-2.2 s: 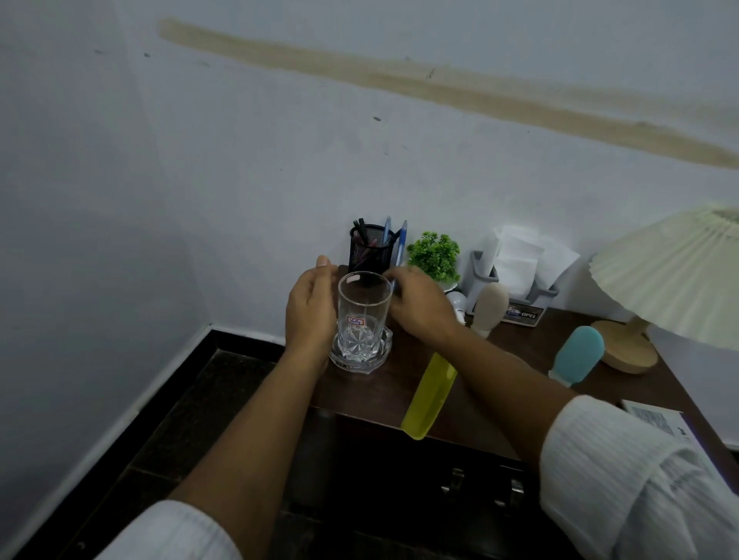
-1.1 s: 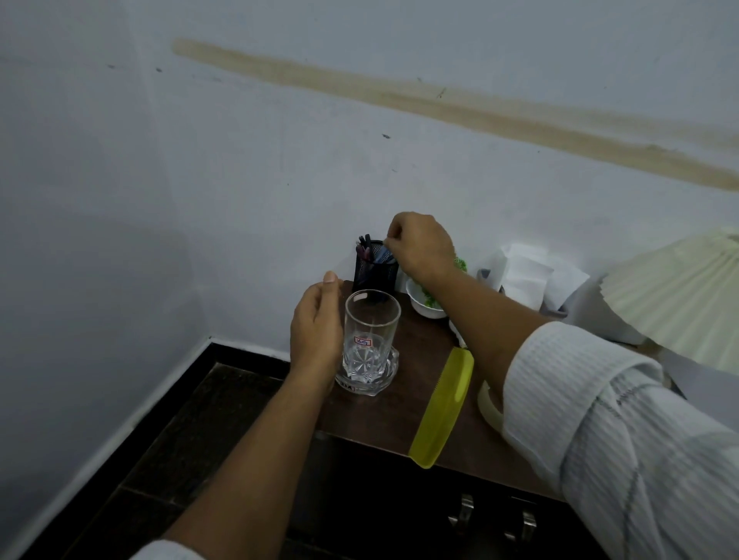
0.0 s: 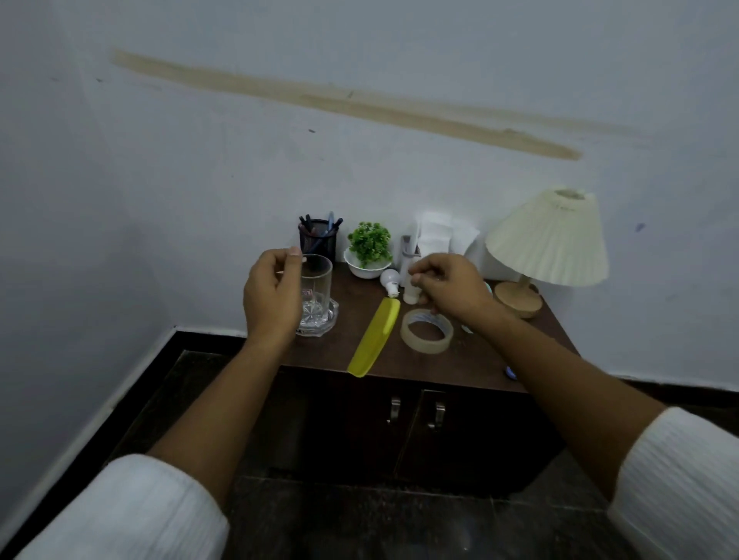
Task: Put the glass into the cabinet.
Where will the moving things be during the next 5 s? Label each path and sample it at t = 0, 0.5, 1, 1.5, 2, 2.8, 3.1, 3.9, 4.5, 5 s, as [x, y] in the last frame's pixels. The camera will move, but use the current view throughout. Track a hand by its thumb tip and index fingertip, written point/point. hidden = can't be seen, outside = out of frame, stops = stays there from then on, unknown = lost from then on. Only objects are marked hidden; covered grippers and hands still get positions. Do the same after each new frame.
dark brown cabinet door: [335, 427] [335, 427] [327, 423] [329, 432] [326, 458] [316, 495] [300, 500] [185, 551] [205, 486] [205, 486]
left hand: [299, 251]/[308, 264] [411, 386]/[409, 401] [403, 399]/[397, 418] [395, 424]/[398, 432] [368, 468]/[377, 471] [307, 441]/[302, 461] [292, 461]/[289, 469] [207, 468]/[192, 470] [320, 406]/[326, 398] [427, 433]/[410, 405]
right hand: [420, 281]/[415, 280] [445, 404]/[433, 398] [426, 416]/[415, 404] [409, 425]/[416, 428] [419, 463]/[393, 443] [385, 486]/[369, 490] [339, 503]/[336, 504] [209, 530]/[195, 522] [342, 450]/[335, 451] [450, 417]/[450, 414]

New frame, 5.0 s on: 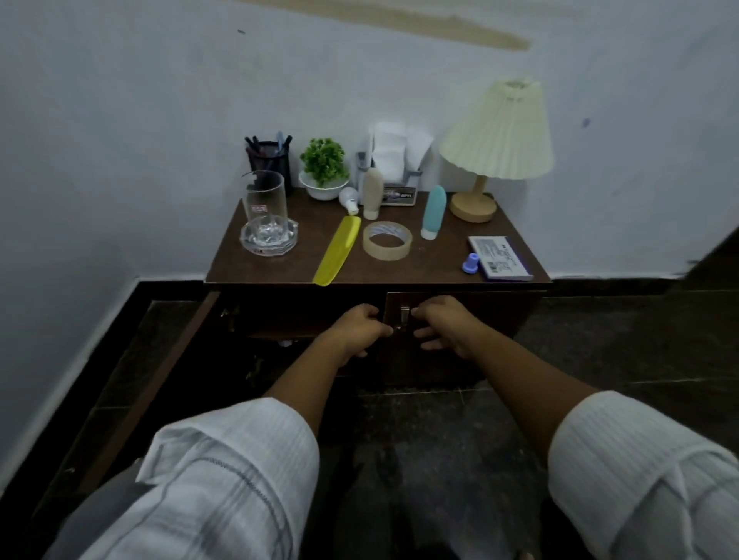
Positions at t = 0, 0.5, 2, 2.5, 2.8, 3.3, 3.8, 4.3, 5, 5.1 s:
dark brown cabinet door: [456, 341] [455, 333] [532, 397] [558, 401] [558, 407] [563, 407] [541, 365] stops
left hand: [392, 327]/[376, 309] [411, 315]/[395, 301] [529, 446]/[553, 451] [600, 453]/[624, 439] [610, 458]/[618, 429] [607, 454]/[609, 425] [504, 354]/[510, 339] [366, 268]/[367, 266] [262, 240]/[253, 213] [263, 240]/[256, 209]
right hand: [412, 312]/[413, 311] [410, 315]/[410, 310] [581, 399]/[573, 420] [622, 391]/[620, 410] [617, 387]/[621, 394] [613, 389]/[620, 391] [528, 311]/[531, 307] [405, 275]/[406, 270] [265, 254]/[287, 225] [258, 257]/[280, 225]

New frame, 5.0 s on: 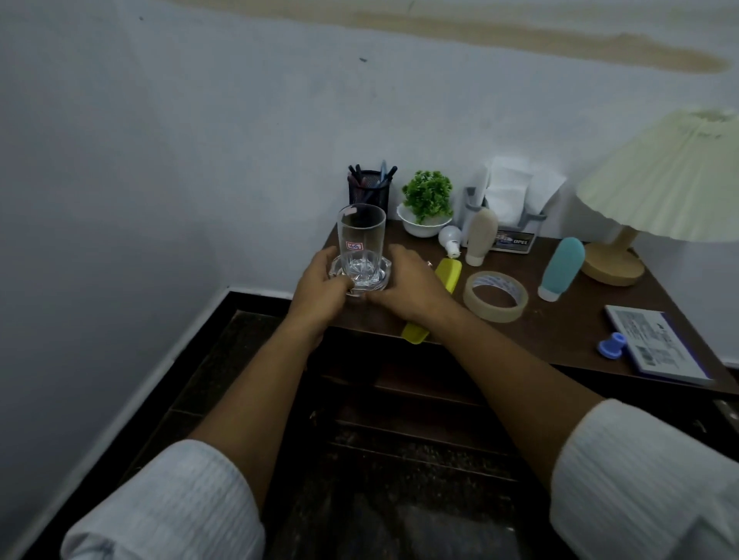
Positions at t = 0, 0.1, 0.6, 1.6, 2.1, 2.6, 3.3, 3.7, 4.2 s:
clear drinking glass with glass coaster: [361, 248] [361, 247] [355, 261] [388, 398] [384, 367] [370, 358] [354, 346] stops
left hand: [354, 282]/[348, 250] [354, 281]/[352, 245] [333, 301]/[344, 266] [379, 425]/[387, 403] [368, 381]/[374, 358] [350, 382]/[352, 367] [339, 379]/[334, 356] [338, 376]/[329, 352] [349, 376]/[350, 351]
right hand: [354, 297]/[381, 264] [346, 299]/[373, 262] [329, 316]/[349, 292] [367, 469]/[384, 404] [370, 411]/[383, 366] [390, 378]/[392, 363] [376, 369]/[377, 353] stops

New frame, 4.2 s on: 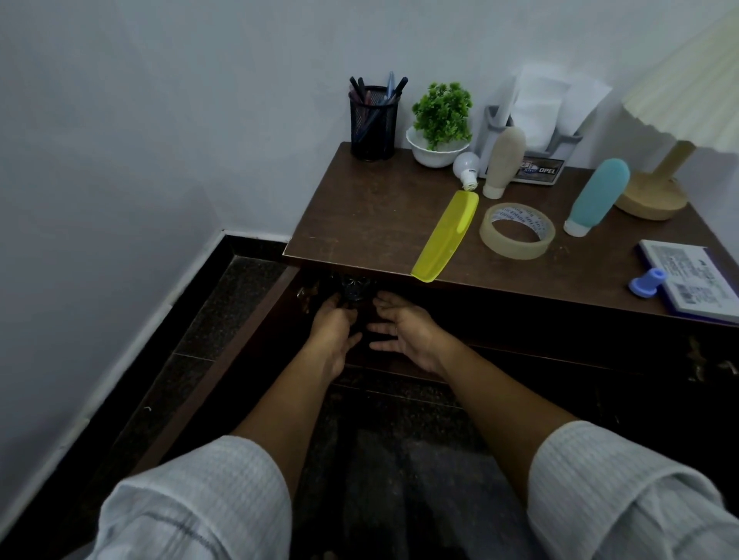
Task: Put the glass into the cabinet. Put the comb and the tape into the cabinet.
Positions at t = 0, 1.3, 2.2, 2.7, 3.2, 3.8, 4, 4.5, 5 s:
yellow comb: [446, 236] [443, 246] [449, 396] [415, 323] [403, 309] [390, 301] stops
roll of clear tape: [517, 231] [517, 231] [517, 231] [517, 231] [517, 231] [517, 231] [517, 231] [517, 231] [502, 248]
left hand: [353, 319]/[353, 293] [416, 273]/[423, 274] [416, 437]/[423, 425] [405, 358]/[406, 351] [392, 340]/[396, 332] [375, 326]/[365, 314] [375, 323]/[366, 306] [478, 290]/[489, 297] [483, 272]/[488, 281]
right hand: [379, 312]/[377, 296] [451, 296]/[432, 276] [479, 370]/[473, 377] [441, 365]/[434, 349] [421, 360]/[408, 334] [416, 352]/[405, 329] [424, 346]/[411, 325] [520, 274]/[515, 277] [511, 278]/[522, 267]

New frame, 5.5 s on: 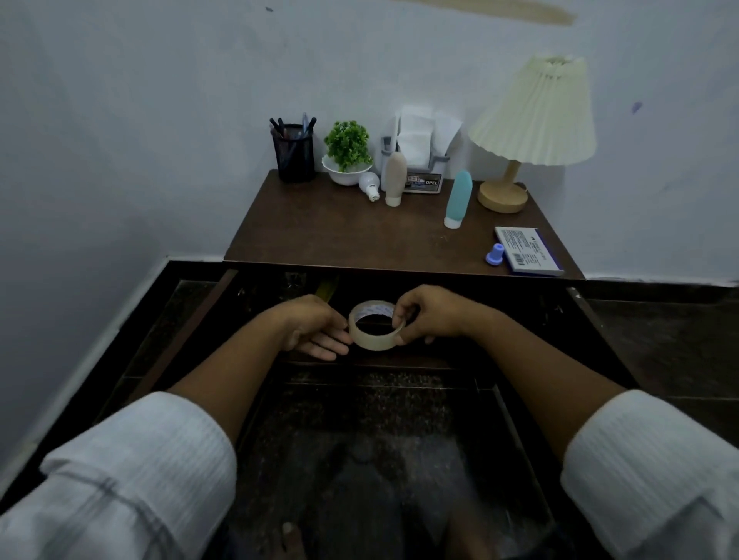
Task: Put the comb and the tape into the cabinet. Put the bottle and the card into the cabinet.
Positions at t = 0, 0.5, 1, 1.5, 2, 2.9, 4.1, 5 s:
roll of clear tape: [376, 324] [365, 311] [354, 292] stops
beige squeeze bottle: [395, 178] [395, 178] [395, 178] [395, 178] [395, 178] [397, 176] [400, 313] [392, 294]
teal squeeze bottle: [458, 199] [458, 199] [458, 199] [458, 199] [458, 199] [452, 198] [421, 315] [410, 297]
left hand: [340, 326]/[346, 330] [341, 312]/[344, 310] [336, 308]/[336, 293] [343, 309]/[343, 299] [363, 232]/[369, 231] [412, 174]/[389, 168] [403, 311]/[400, 292] [397, 297]/[385, 291]
right hand: [397, 342]/[396, 329] [379, 320]/[386, 301] [371, 311]/[380, 294] [369, 316]/[365, 304] [424, 236]/[423, 232] [447, 200]/[458, 188] [416, 315]/[424, 302] [405, 303]/[414, 303]

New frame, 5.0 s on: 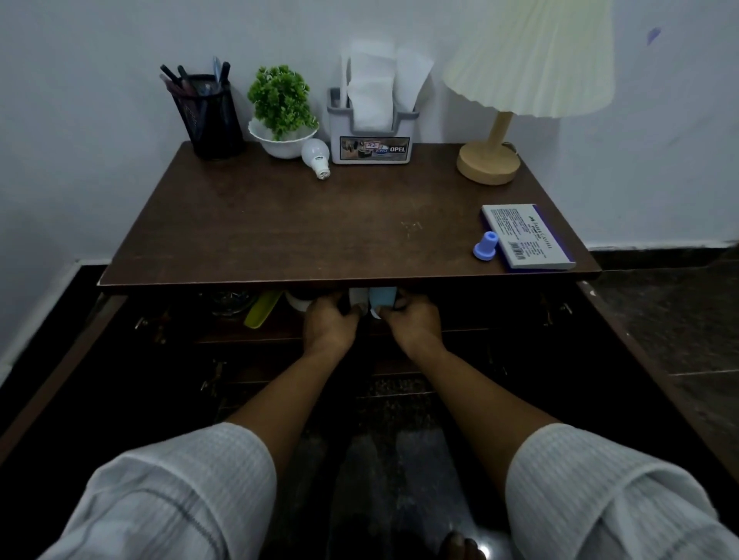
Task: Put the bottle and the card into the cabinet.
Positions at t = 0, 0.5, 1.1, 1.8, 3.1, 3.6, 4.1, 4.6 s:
flat white and purple card box: [528, 236] [528, 236] [528, 236] [528, 236] [515, 233] [503, 303] [477, 336] [461, 309]
small blue stamp: [486, 246] [486, 246] [486, 246] [486, 246] [486, 243] [443, 321] [426, 333] [428, 311]
left hand: [365, 303]/[349, 294] [362, 309]/[353, 298] [352, 310]/[353, 300] [351, 321]/[354, 309] [497, 246]/[484, 242] [453, 324]/[445, 327] [433, 332]/[425, 336] [436, 310]/[430, 312]
right hand: [375, 308]/[387, 306] [381, 317]/[389, 305] [383, 319]/[384, 303] [390, 323]/[388, 311] [499, 260]/[552, 228] [526, 350]/[547, 330] [491, 370]/[514, 350] [460, 334]/[488, 307]

